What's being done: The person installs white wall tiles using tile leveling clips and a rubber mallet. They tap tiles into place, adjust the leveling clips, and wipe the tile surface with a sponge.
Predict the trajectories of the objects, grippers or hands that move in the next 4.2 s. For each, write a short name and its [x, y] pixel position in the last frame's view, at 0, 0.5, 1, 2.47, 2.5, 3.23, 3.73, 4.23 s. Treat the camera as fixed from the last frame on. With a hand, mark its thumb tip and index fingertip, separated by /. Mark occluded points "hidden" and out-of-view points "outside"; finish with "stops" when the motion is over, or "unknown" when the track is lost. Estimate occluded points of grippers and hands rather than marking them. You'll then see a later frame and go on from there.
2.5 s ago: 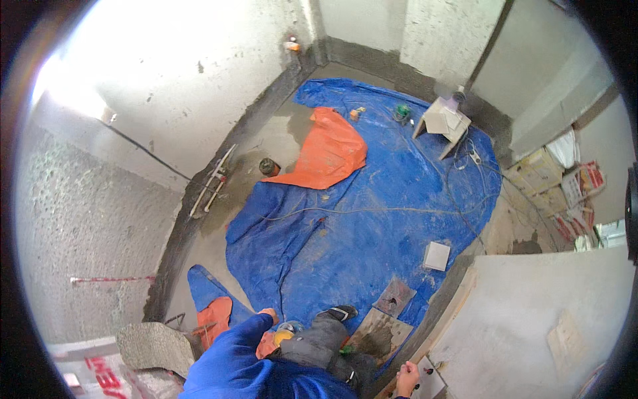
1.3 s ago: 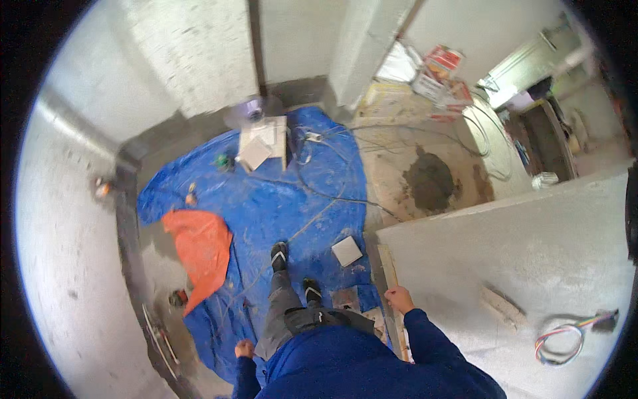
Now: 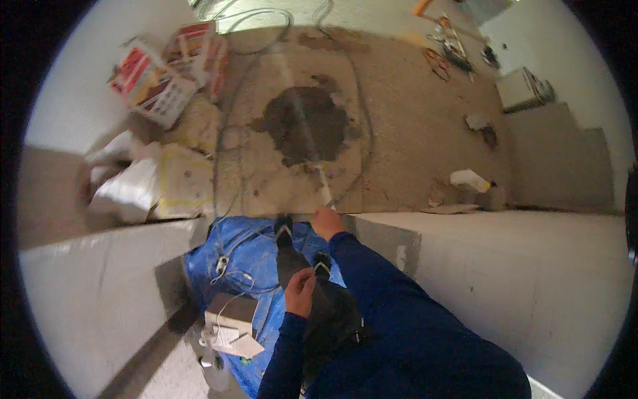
left hand: [310, 279]/[310, 272] [326, 219]/[327, 222] [321, 200]/[322, 209] [204, 364]/[207, 348] [197, 374]/[197, 355] outside unknown
right hand: [314, 219]/[318, 219] [375, 202]/[378, 207] [393, 222]/[396, 223] [275, 256]/[278, 248] [279, 263]/[281, 254] [412, 365]/[417, 361] [442, 374]/[443, 372] [454, 367]/[452, 367]

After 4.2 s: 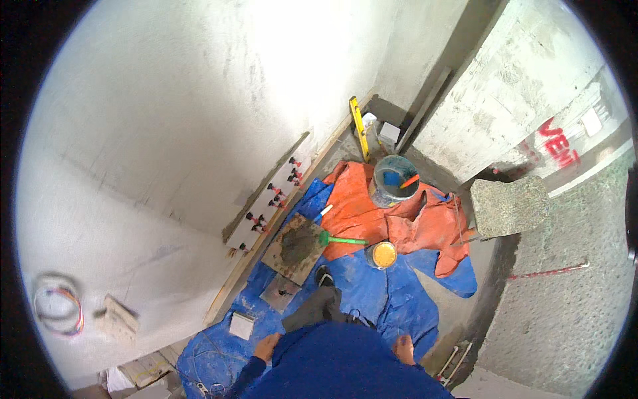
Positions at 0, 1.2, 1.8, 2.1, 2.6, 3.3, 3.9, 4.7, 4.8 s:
thin white stick: hidden hidden [376, 194] [360, 198] [349, 189] [365, 179] [380, 170] hidden hidden
left hand: [276, 335]/[275, 334] [363, 283]/[365, 293] [373, 228]/[372, 228] [361, 223]/[361, 218] [354, 223]/[353, 216] [358, 196]/[357, 189] [370, 156]/[377, 144] [408, 257]/[411, 265] [408, 247]/[413, 253]
right hand: [397, 337]/[396, 337] [417, 173]/[417, 176] [380, 187]/[378, 188] [365, 192]/[362, 192] [353, 187]/[350, 187] [376, 183]/[372, 183] [387, 168]/[382, 171] [371, 148]/[370, 151] [360, 152]/[360, 155]

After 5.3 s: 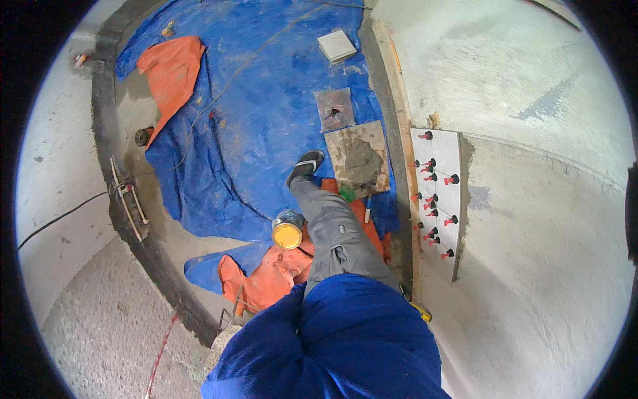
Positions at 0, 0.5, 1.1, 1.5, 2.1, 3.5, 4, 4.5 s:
thin white stick: hidden hidden hidden hidden [434, 370] [436, 308] [438, 311] [441, 310]
left hand: [318, 274]/[309, 274] [286, 262]/[278, 265] [250, 247]/[240, 253] [254, 221]/[253, 222] [306, 245]/[304, 206] [381, 286]/[386, 266] [397, 254]/[383, 246] [366, 282]/[377, 262]
right hand: [424, 315]/[420, 309] [421, 309]/[417, 303] [422, 299]/[418, 292] [438, 319]/[435, 311] [440, 362]/[436, 355] [431, 316]/[426, 313] [433, 321]/[430, 317] [434, 320]/[431, 316]

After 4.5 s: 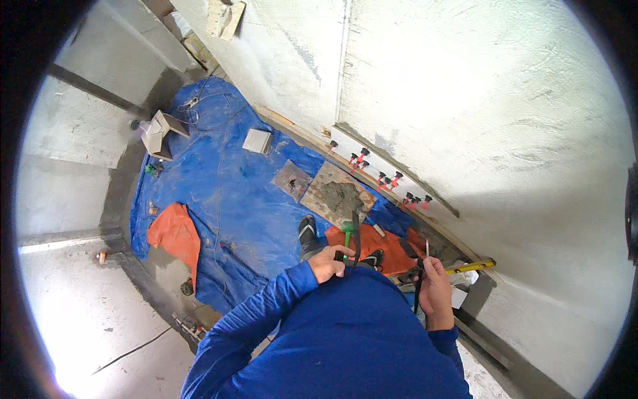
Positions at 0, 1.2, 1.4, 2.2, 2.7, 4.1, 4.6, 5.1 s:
thin white stick: [428, 247] [396, 258] [394, 260] [384, 265] hidden [366, 222] [404, 225] [389, 225]
left hand: [341, 272]/[348, 253] [353, 279]/[362, 269] [353, 281]/[362, 271] [354, 280]/[363, 265] [333, 266]/[335, 257] [347, 213]/[346, 206] [285, 301]/[295, 303] [282, 311]/[298, 304]
right hand: [428, 260]/[424, 259] [399, 268]/[399, 267] [395, 270]/[396, 268] [384, 270]/[386, 269] [400, 280]/[398, 283] [372, 225]/[374, 224] [406, 229]/[407, 230] [392, 228]/[393, 230]

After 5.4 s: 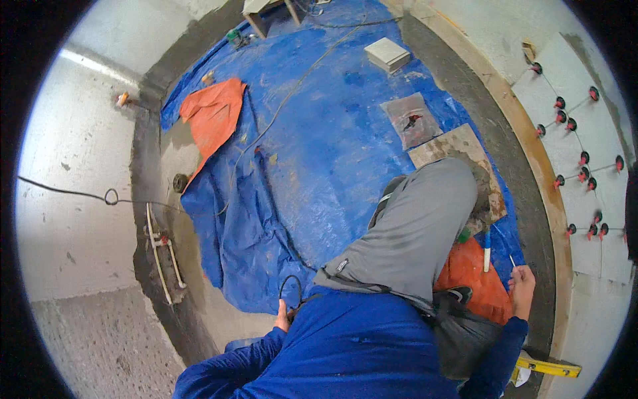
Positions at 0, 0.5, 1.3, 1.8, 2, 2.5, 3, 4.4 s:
thin white stick: [512, 261] [509, 261] [506, 257] [505, 256] [507, 254] [584, 246] [576, 191] [593, 184]
left hand: [276, 298]/[302, 306] [275, 297]/[293, 308] [271, 274]/[285, 283] [273, 254]/[285, 263] [276, 234]/[287, 243] [389, 126]/[397, 123] [546, 204]/[543, 197] [527, 234]/[528, 221]
right hand: [516, 268]/[514, 273] [513, 269]/[512, 271] [509, 266]/[510, 268] [508, 265]/[509, 267] [510, 261]/[511, 262] [577, 251]/[574, 248] [575, 201]/[573, 200] [598, 187]/[600, 188]

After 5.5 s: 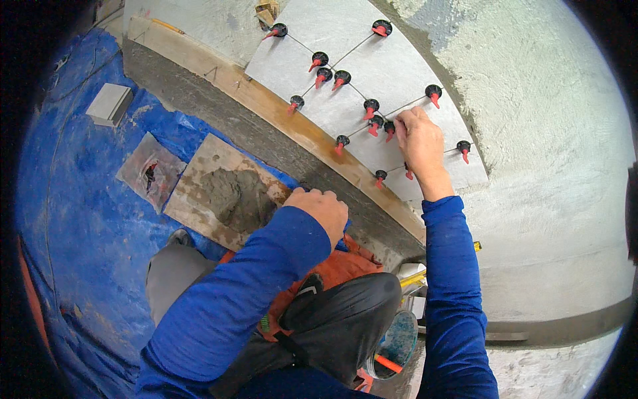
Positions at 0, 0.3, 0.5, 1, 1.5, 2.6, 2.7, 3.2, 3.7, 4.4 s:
thin white stick: [392, 119] [390, 123] [387, 122] [392, 122] [385, 117] [357, 153] [344, 157] [368, 121] [370, 114] hidden
left hand: [337, 235]/[329, 217] [336, 237]/[328, 218] [335, 237]/[328, 218] [338, 237]/[329, 218] [338, 237]/[330, 218] [340, 173]/[346, 169] [344, 168]/[347, 169] [363, 120]/[357, 115] [367, 117]/[362, 113] [366, 115]/[361, 112]
right hand: [396, 122]/[401, 122] [395, 127]/[400, 129] [392, 129]/[397, 131] [398, 127]/[402, 129] [394, 114]/[399, 113] [362, 172]/[365, 169] [350, 184]/[356, 176] [392, 204]/[397, 196] [394, 197]/[400, 189] [389, 198]/[395, 189]

